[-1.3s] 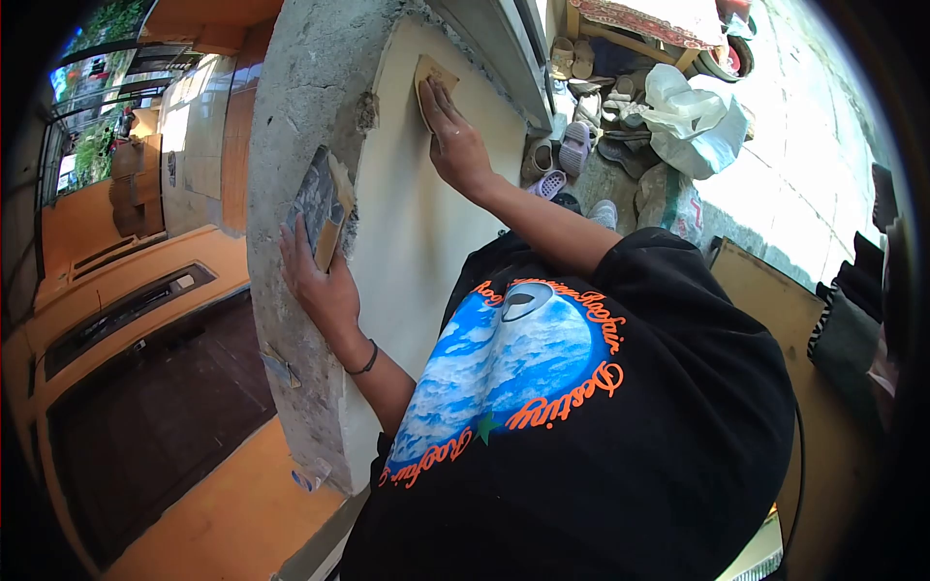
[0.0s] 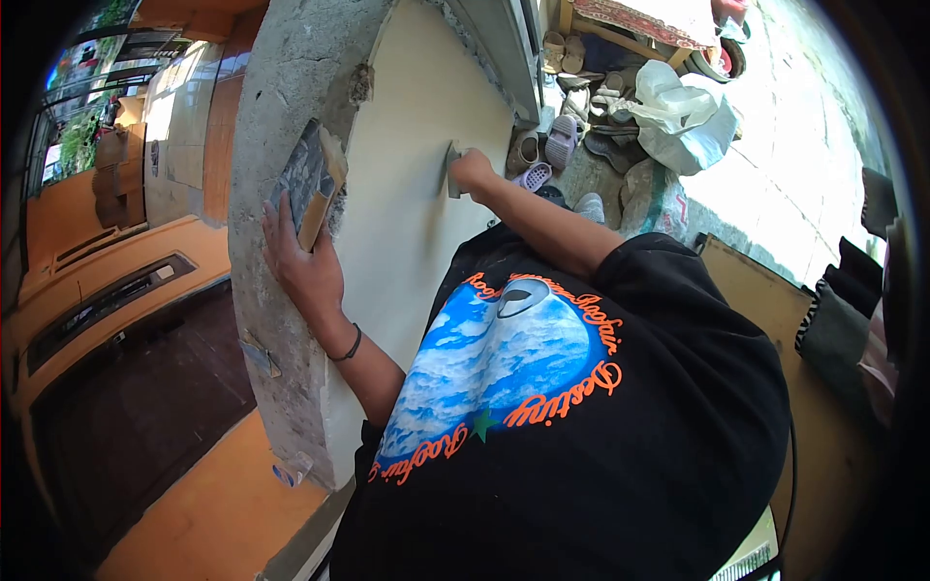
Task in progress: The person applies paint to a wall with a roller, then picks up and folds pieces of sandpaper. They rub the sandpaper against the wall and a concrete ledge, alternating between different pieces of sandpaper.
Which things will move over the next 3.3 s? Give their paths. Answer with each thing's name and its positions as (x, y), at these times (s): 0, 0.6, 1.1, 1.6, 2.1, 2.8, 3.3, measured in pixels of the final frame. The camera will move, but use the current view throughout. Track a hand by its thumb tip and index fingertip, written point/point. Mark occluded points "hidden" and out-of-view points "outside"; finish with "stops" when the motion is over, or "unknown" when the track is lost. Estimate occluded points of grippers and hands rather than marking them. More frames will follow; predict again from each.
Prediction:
tan piece of sandpaper: (452, 167) (452, 176) (442, 135) (413, 112) (386, 123) (443, 178) (427, 134)
right hand: (457, 158)/(453, 135) (454, 171)/(449, 151) (447, 162)/(437, 134) (431, 160)/(411, 124) (412, 165)/(385, 130) (451, 176)/(438, 157) (440, 167)/(419, 141)

